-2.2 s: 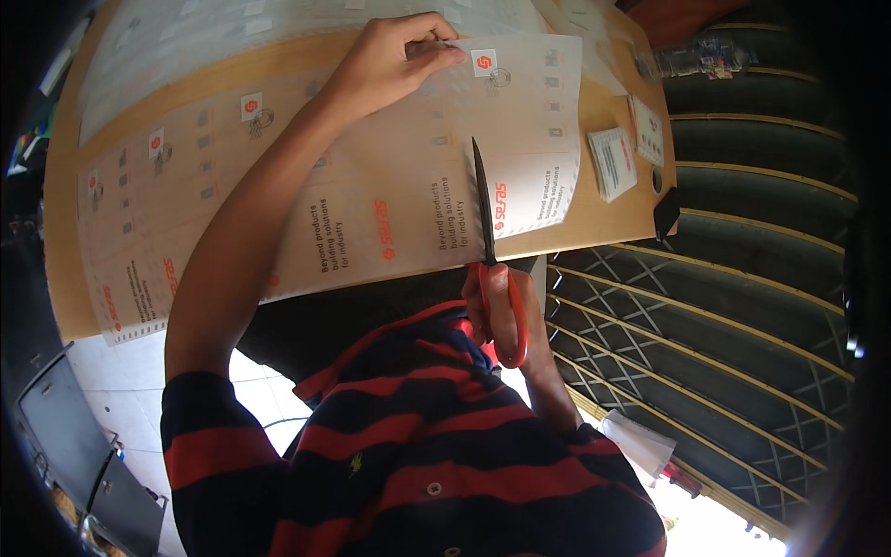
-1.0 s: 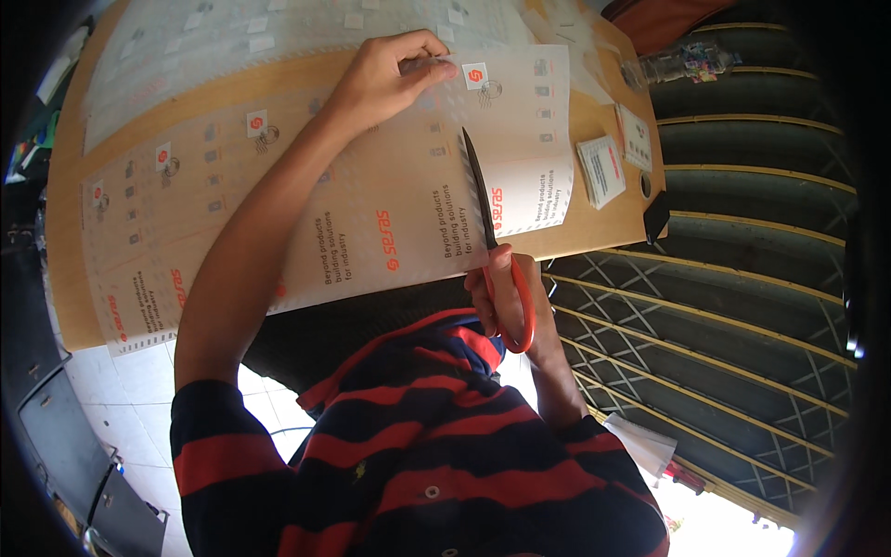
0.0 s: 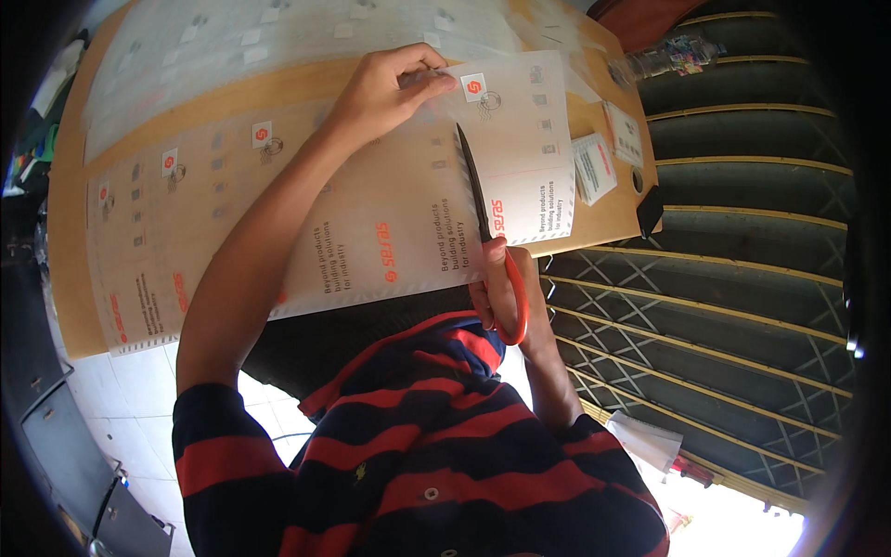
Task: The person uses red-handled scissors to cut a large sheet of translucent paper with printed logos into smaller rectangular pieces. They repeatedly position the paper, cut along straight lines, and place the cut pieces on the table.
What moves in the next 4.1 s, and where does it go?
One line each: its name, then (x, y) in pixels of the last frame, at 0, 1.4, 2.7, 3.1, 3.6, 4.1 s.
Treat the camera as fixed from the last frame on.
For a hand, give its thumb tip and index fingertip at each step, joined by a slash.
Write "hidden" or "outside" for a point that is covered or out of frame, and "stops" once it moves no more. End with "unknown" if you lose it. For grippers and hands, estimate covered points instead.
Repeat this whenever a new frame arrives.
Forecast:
red-handled scissors: (490, 240) (489, 203) (484, 170) (482, 154) (507, 181) (550, 262)
large translucent printed sheet: (331, 212) (327, 213) (311, 210) (310, 206) (301, 202) (237, 191)
left hand: (453, 84)/(443, 83) (453, 78)/(444, 79) (434, 76)/(424, 84) (432, 79)/(424, 86) (424, 88)/(416, 90) (382, 93)/(382, 73)
right hand: (501, 234)/(480, 297) (489, 197)/(491, 258) (486, 159)/(492, 233) (484, 144)/(483, 215) (497, 179)/(495, 227) (542, 269)/(530, 291)

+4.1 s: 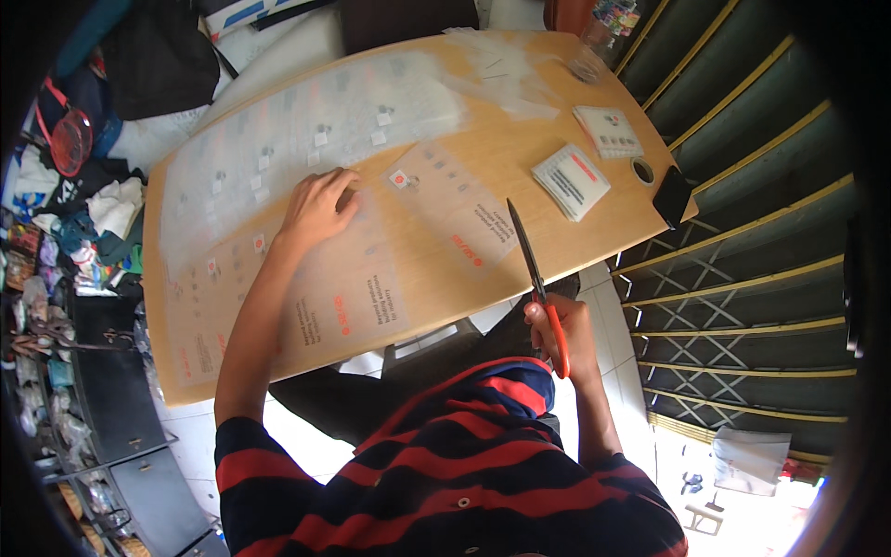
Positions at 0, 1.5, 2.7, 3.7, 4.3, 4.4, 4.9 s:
red-handled scissors: (540, 292) (485, 379) (478, 379) (473, 353) (458, 338) (452, 338) (433, 332)
translucent paper piece with logo and icons: (454, 207) (404, 303) (412, 310) (418, 298) (413, 300) (405, 305) (368, 316)
left hand: (359, 197)/(355, 181) (420, 332)/(387, 322) (418, 345)/(406, 345) (425, 330)/(412, 325) (425, 335)/(413, 332) (421, 336)/(408, 332) (396, 343)/(379, 337)
right hand: (526, 302)/(532, 326) (492, 408)/(484, 400) (479, 396)/(484, 402) (473, 375)/(474, 381) (454, 351)/(458, 366) (449, 348)/(453, 364) (427, 345)/(433, 358)

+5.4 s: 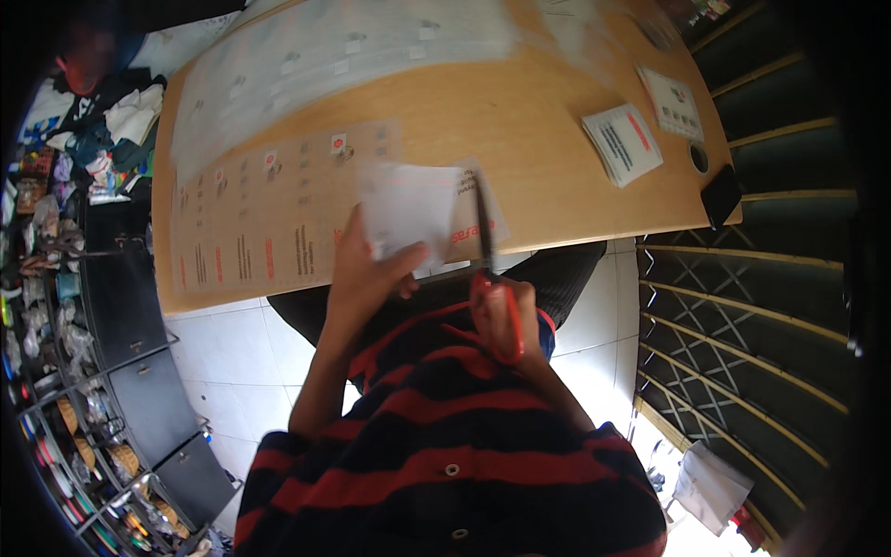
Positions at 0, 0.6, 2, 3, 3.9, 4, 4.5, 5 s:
red-handled scissors: (489, 269) (499, 280) (444, 288) (583, 237) (551, 314) (524, 338) (507, 312) (506, 302)
large translucent printed sheet: (276, 212) (276, 212) (248, 213) (375, 210) (398, 181) (404, 181) stops
translucent paper piece with logo and icons: (411, 213) (490, 214) (490, 214) (490, 214) hidden hidden hidden hidden
left hand: (424, 247)/(401, 214) (422, 280)/(390, 193) (226, 273)/(228, 261) (451, 209)/(442, 179) (426, 94)/(415, 94) (426, 95)/(417, 94) stops
right hand: (483, 282)/(477, 305) (495, 286)/(500, 320) (472, 289)/(460, 260) (522, 243)/(530, 248) (548, 338)/(528, 335) (528, 359)/(517, 360) (501, 330)/(501, 342) (501, 320)/(498, 337)

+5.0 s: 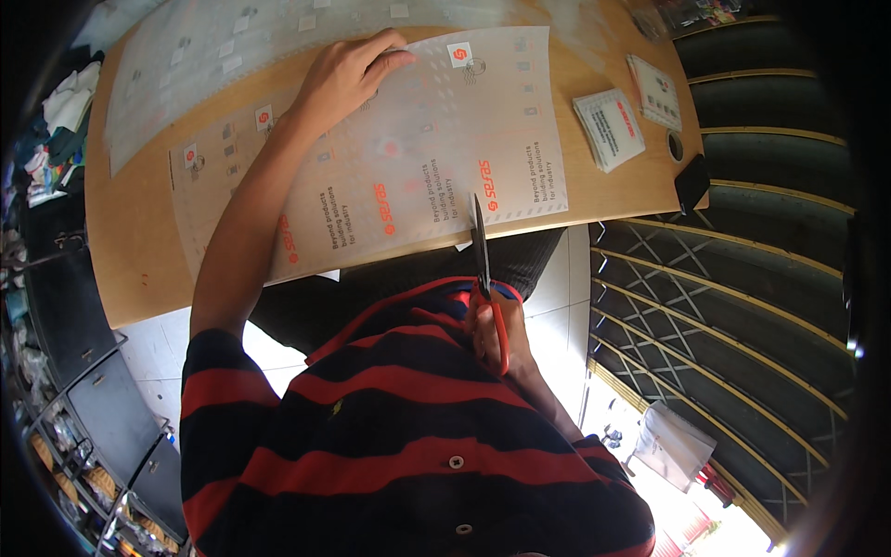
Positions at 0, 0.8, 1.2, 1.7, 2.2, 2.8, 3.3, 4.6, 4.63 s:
red-handled scissors: (486, 285) (485, 279) (485, 269) (484, 260) (490, 251) (488, 232) (490, 222) (489, 196) (488, 195)
large translucent printed sheet: (373, 156) (373, 156) (373, 157) (371, 154) (371, 152) (368, 145) stops
left hand: (409, 59)/(399, 51) (408, 58)/(398, 49) (410, 60)/(399, 50) (406, 55)/(396, 47) (403, 51)/(396, 44) (400, 45)/(391, 40) (396, 45)/(385, 39) (387, 32)/(377, 30) (386, 32)/(377, 30)
right hand: (485, 306)/(476, 320) (477, 299)/(476, 311) (478, 279)/(481, 304) (469, 275)/(477, 299) (470, 265)/(487, 293) (468, 239)/(485, 279) (472, 231)/(486, 264) (471, 196)/(491, 239) (472, 196)/(491, 239)

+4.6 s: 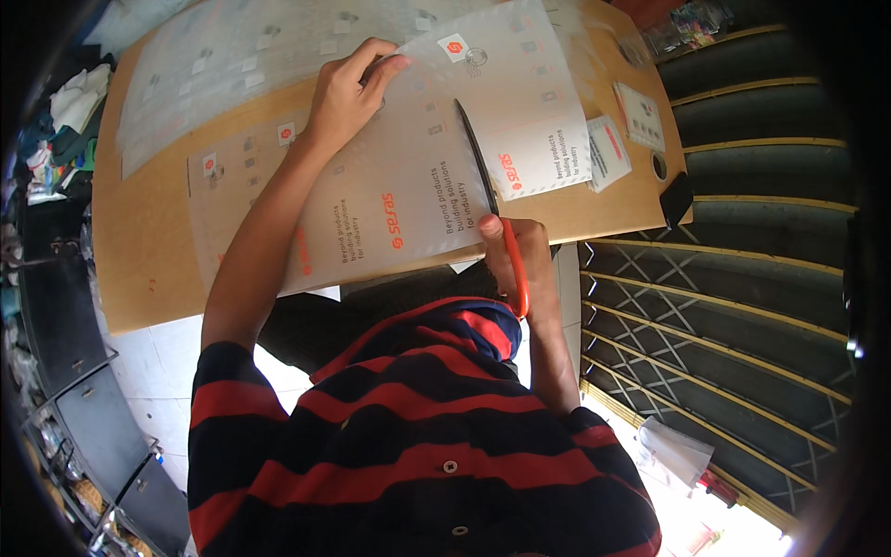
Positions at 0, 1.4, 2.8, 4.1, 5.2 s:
red-handled scissors: (494, 213) (493, 171) (484, 132) (569, 160) (547, 251)
large translucent printed sheet: (379, 162) (349, 171) (323, 180) (338, 188) (347, 184)
translucent paper piece with striped border: hidden (512, 75) (467, 65) (491, 97) (472, 40)
left hand: (404, 61)/(395, 59) (408, 64)/(398, 60) (404, 59)/(396, 58) (419, 92)/(399, 98) (422, 31)/(410, 18)
right hand: (482, 213)/(495, 255) (474, 183)/(505, 219) (478, 141)/(506, 184) (556, 159)/(551, 204) (551, 275)/(518, 291)

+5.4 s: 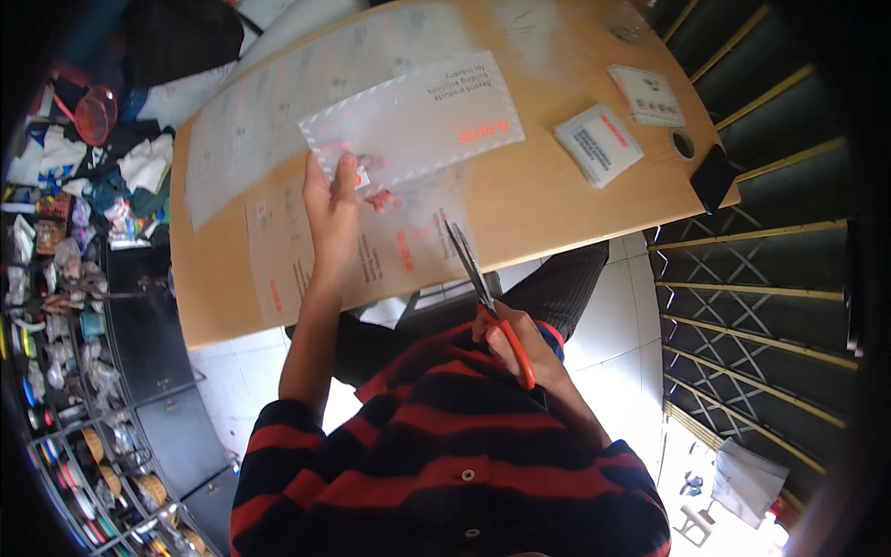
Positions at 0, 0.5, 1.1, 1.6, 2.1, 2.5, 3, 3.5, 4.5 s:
red-handled scissors: (489, 304) (466, 308) (471, 304) (472, 299) (474, 295) (472, 294) (471, 287) (467, 284) (488, 264)
translucent paper piece with striped border: (414, 123) (384, 210) (386, 210) (389, 223) (399, 225) (393, 226) (406, 235) (396, 245) (398, 221)
left hand: (347, 155)/(345, 140) (339, 255)/(331, 239) (343, 256)/(338, 243) (357, 261)/(348, 247) (360, 262)/(351, 245) (358, 264)/(350, 248) (368, 270)/(360, 249) (371, 273)/(361, 256) (382, 238)/(371, 219)
right hand: (491, 332)/(488, 332) (455, 337)/(469, 332) (456, 326)/(475, 334) (457, 330)/(476, 328) (455, 325)/(478, 320) (452, 321)/(477, 322) (456, 312)/(472, 317) (459, 309)/(472, 318) (475, 273)/(481, 308)

